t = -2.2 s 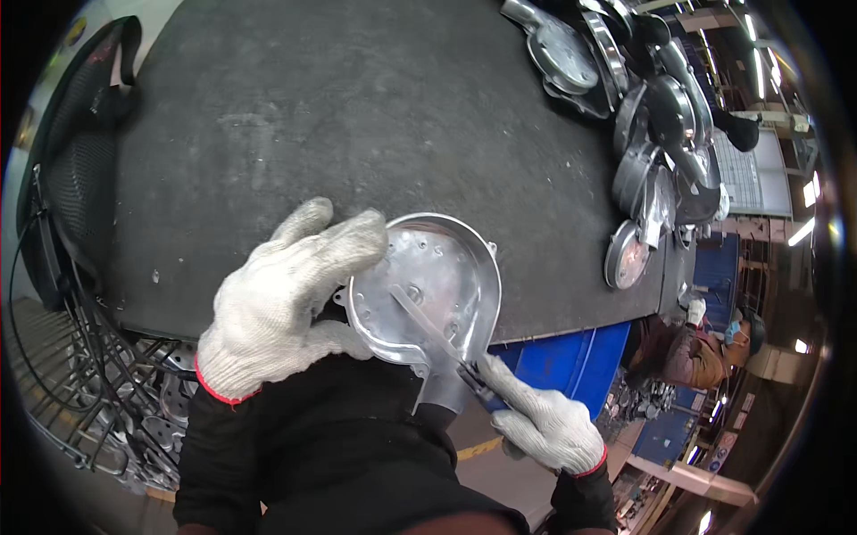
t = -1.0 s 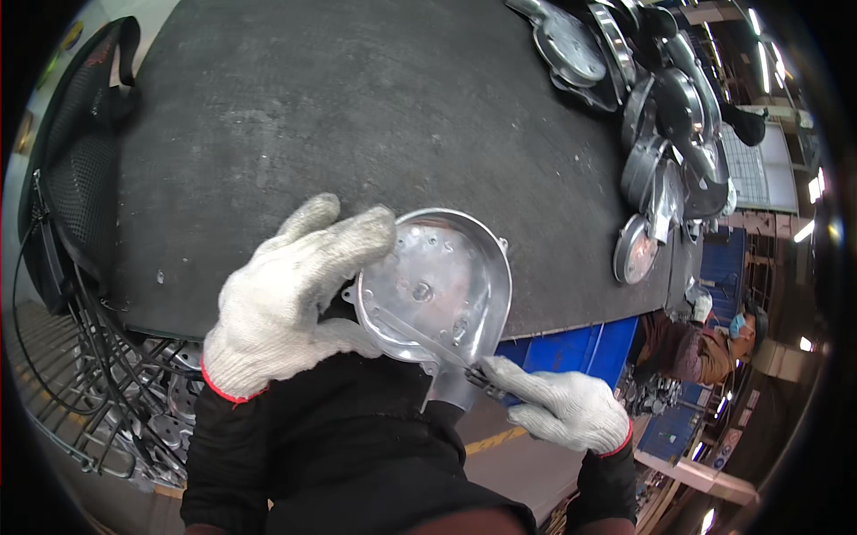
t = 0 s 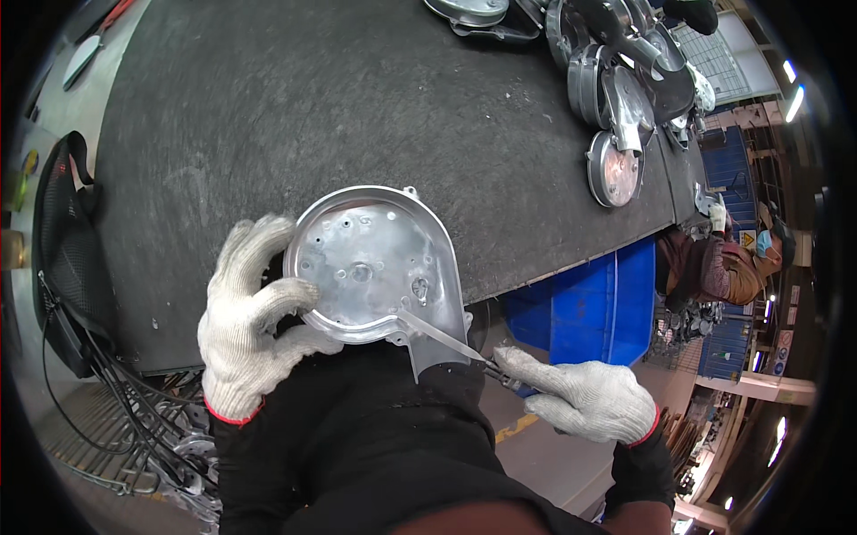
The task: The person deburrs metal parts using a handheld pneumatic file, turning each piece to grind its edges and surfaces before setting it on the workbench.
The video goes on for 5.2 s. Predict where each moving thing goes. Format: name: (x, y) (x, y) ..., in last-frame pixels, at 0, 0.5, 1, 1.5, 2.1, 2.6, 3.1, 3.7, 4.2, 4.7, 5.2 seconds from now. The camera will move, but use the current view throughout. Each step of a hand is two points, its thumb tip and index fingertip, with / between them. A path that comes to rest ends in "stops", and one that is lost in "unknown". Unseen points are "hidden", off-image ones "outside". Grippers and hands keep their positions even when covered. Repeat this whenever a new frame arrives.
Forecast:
cast aluminium housing with spout: (378, 272) (383, 269) (393, 195) (309, 212) (312, 195) (298, 214) (290, 211) (253, 236) (266, 222) (283, 224) (326, 219)
blue pneumatic file: (516, 381) (539, 373) (494, 387) (433, 334) (500, 296) (433, 383) (489, 297) (432, 377) (451, 341) (446, 373) (449, 375)
left hand: (332, 346)/(308, 293) (324, 273)/(340, 237) (356, 196)/(354, 149) (283, 226)/(257, 165) (285, 214)/(266, 156) (279, 244)/(250, 205) (280, 234)/(230, 185) (251, 255)/(182, 210) (260, 256)/(201, 213) (269, 247)/(230, 205) (296, 247)/(257, 187)
right hand: (529, 408)/(504, 350) (556, 411)/(542, 337) (496, 423)/(487, 344) (444, 370)/(418, 284) (509, 338)/(468, 305) (469, 390)/(405, 323) (498, 337)/(465, 288) (468, 378)/(399, 327) (458, 371)/(442, 287) (453, 419)/(443, 309) (494, 381)/(424, 321)

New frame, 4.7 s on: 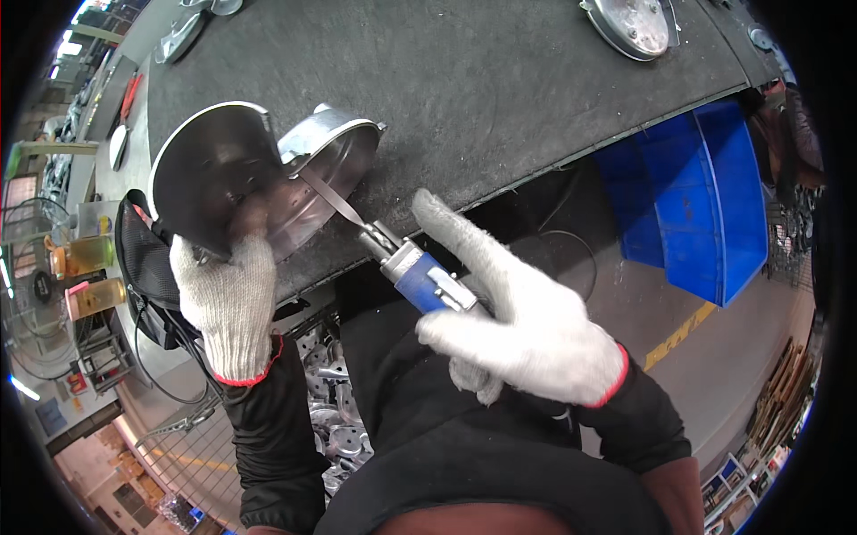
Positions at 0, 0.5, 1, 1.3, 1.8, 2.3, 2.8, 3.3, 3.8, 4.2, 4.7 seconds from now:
cast aluminium housing with spout: (261, 181) (288, 164) (332, 108) (265, 207) (268, 208) (270, 185) (292, 208) (288, 160) (270, 192) (274, 191) (283, 225)
blue pneumatic file: (426, 281) (431, 283) (544, 300) (513, 321) (449, 260) (414, 180) (437, 282) (491, 167) (427, 235) (437, 243) (447, 302)
left hand: (250, 200)/(219, 183) (267, 193)/(229, 163) (310, 167)/(277, 165) (204, 202)/(186, 160) (200, 226)/(195, 141) (208, 165)/(204, 101) (210, 212)/(212, 119) (211, 145)/(213, 76) (195, 166)/(193, 104) (199, 164)/(203, 94) (216, 271)/(196, 196)
right hand: (425, 334)/(427, 212) (463, 282)/(412, 230) (550, 331)/(547, 247) (511, 360)/(498, 241) (451, 291)/(433, 206) (450, 227)/(378, 177) (456, 277)/(420, 230) (502, 223)/(430, 147) (462, 273)/(436, 202) (470, 291)/(423, 175) (489, 286)/(412, 249)

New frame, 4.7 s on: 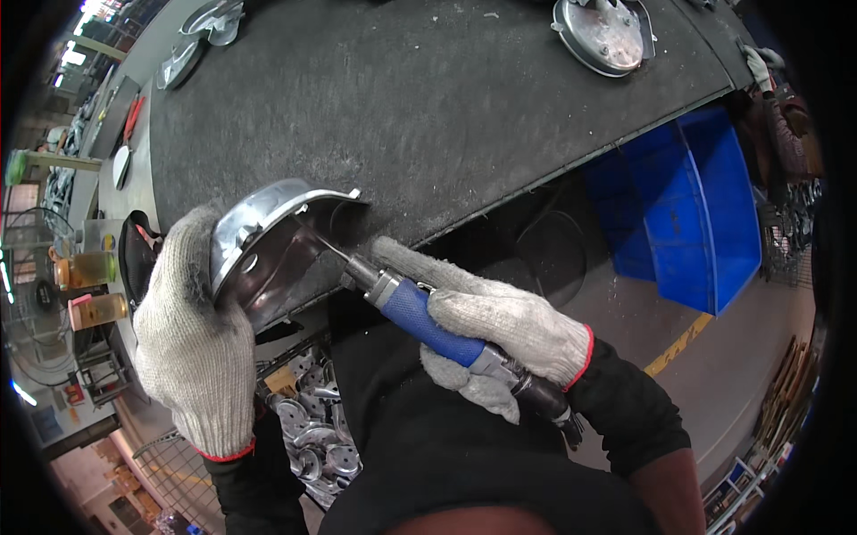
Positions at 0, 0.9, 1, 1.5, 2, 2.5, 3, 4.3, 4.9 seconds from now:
cast aluminium housing with spout: (274, 245) (240, 278) (240, 292) (246, 291) (286, 276) (300, 319) (298, 331) (300, 333) (291, 339)
blue pneumatic file: (415, 313) (531, 306) (520, 290) (499, 274) (493, 275) (466, 313) (460, 330) (446, 352) (453, 347)
left hand: (216, 283)/(200, 216) (204, 302)/(180, 279) (204, 307)/(189, 283) (205, 307)/(182, 283) (252, 327)/(223, 306) (245, 365)/(233, 349) (225, 385)/(233, 359) (237, 382)/(234, 359) (230, 392)/(228, 370)
right hand: (445, 297)/(388, 267) (549, 336)/(534, 256) (532, 309)/(526, 246) (497, 300)/(500, 232) (488, 301)/(494, 229) (472, 304)/(449, 271) (468, 327)/(443, 289) (469, 353)/(433, 304) (453, 338)/(426, 307)

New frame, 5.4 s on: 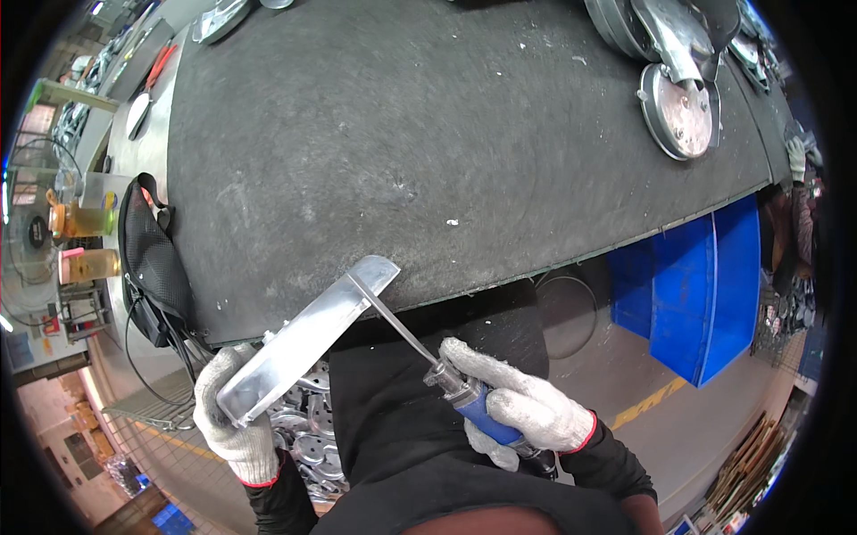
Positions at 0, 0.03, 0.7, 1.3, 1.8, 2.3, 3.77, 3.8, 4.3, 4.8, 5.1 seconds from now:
cast aluminium housing with spout: (308, 340) (309, 340) (308, 330) (312, 340) (320, 340) (322, 342) (329, 321) (332, 320) (343, 307) (432, 212) (321, 275)
blue pneumatic file: (478, 408) (479, 407) (505, 388) (501, 409) (465, 464) (479, 471) (523, 415) (537, 403) (553, 421) (589, 347) (522, 360)
left hand: (238, 384)/(226, 357) (240, 383)/(225, 357) (251, 382)/(230, 351) (267, 388)/(247, 355) (282, 393)/(260, 353) (279, 390)/(253, 353) (281, 376)/(269, 331) (280, 376)/(268, 333) (320, 330)/(249, 280) (331, 259)/(335, 231) (240, 344)/(235, 309)
right hand: (488, 403)/(451, 350) (488, 404)/(455, 348) (502, 395)/(484, 324) (506, 404)/(476, 340) (468, 486)/(450, 408) (463, 496)/(455, 408) (532, 453)/(518, 389) (542, 441)/(528, 373) (536, 454)/(562, 337) (573, 378)/(604, 290) (525, 391)/(526, 301)

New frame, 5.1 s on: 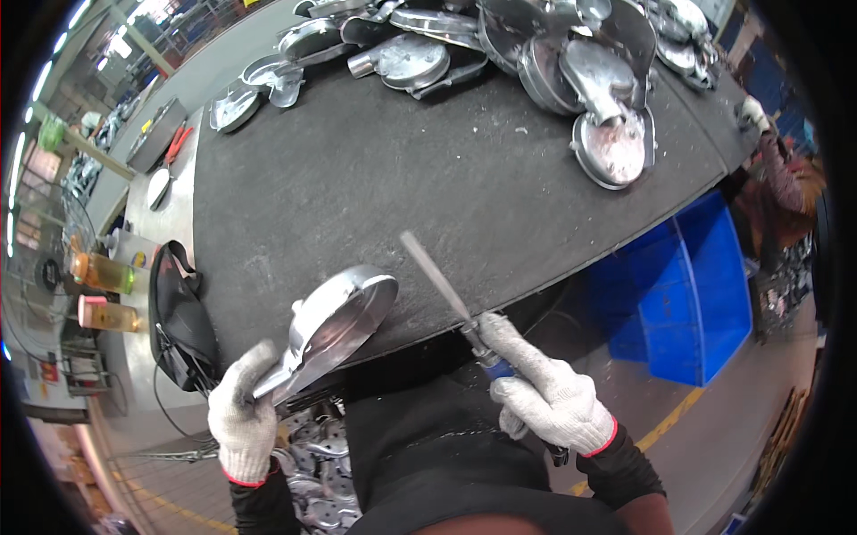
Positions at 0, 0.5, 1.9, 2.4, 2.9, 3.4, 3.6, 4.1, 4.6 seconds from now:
cast aluminium housing with spout: (332, 328) (319, 348) (361, 339) (368, 337) (366, 323) (356, 326) (358, 326) (362, 323) (362, 334)
blue pneumatic file: (495, 366) (473, 390) (505, 377) (525, 401) (484, 425) (490, 437) (497, 410) (490, 392) (472, 439)
left hand: (264, 386)/(263, 353) (248, 406)/(252, 369) (278, 421)/(284, 367) (288, 429)/(292, 370) (305, 411)/(300, 360) (301, 408)/(295, 360) (305, 405)/(300, 359) (312, 411)/(304, 360) (309, 406)/(299, 365)
right hand: (502, 390)/(491, 323) (487, 410)/(453, 345) (514, 419)/(495, 359) (526, 407)/(508, 349) (494, 442)/(466, 380) (493, 449)/(465, 393) (499, 452)/(482, 388) (509, 430)/(472, 381) (482, 475)/(451, 414)

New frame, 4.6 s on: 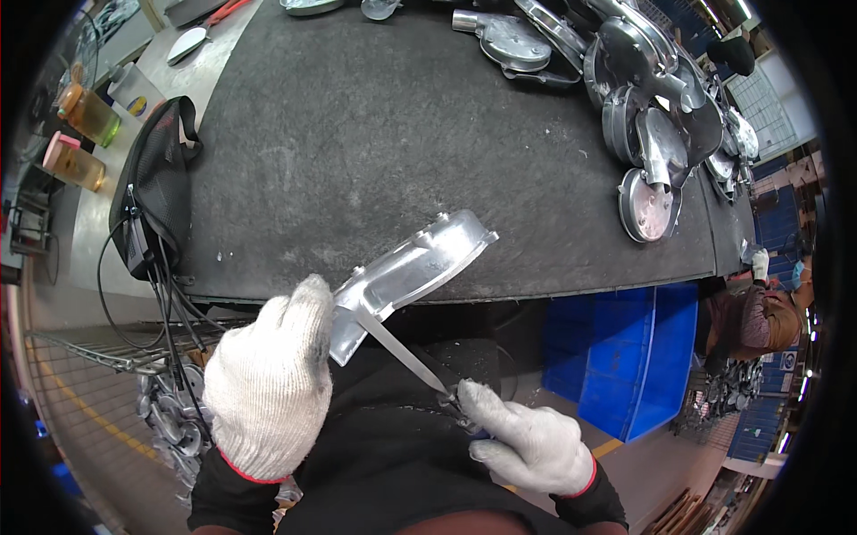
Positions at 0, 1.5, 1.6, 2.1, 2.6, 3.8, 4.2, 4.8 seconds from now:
cast aluminium housing with spout: (408, 274) (385, 283) (384, 282) (389, 280) (394, 269) (334, 251) hidden hidden
blue pneumatic file: (471, 420) (423, 456) (423, 457) (439, 449) (459, 402) (539, 364) (595, 306) (606, 314)
left hand: (306, 339)/(319, 286) (293, 348)/(299, 296) (294, 339)/(297, 293) (287, 341)/(295, 300) (281, 341)/(303, 291) (247, 304)/(247, 289) (115, 362)/(129, 350) (73, 233)/(64, 210)
right hand: (470, 459)/(458, 388) (428, 474)/(401, 410) (428, 477)/(400, 411) (442, 466)/(419, 407) (463, 441)/(454, 386) (518, 397)/(554, 317) (583, 323)/(612, 287) (598, 320)/(623, 306)

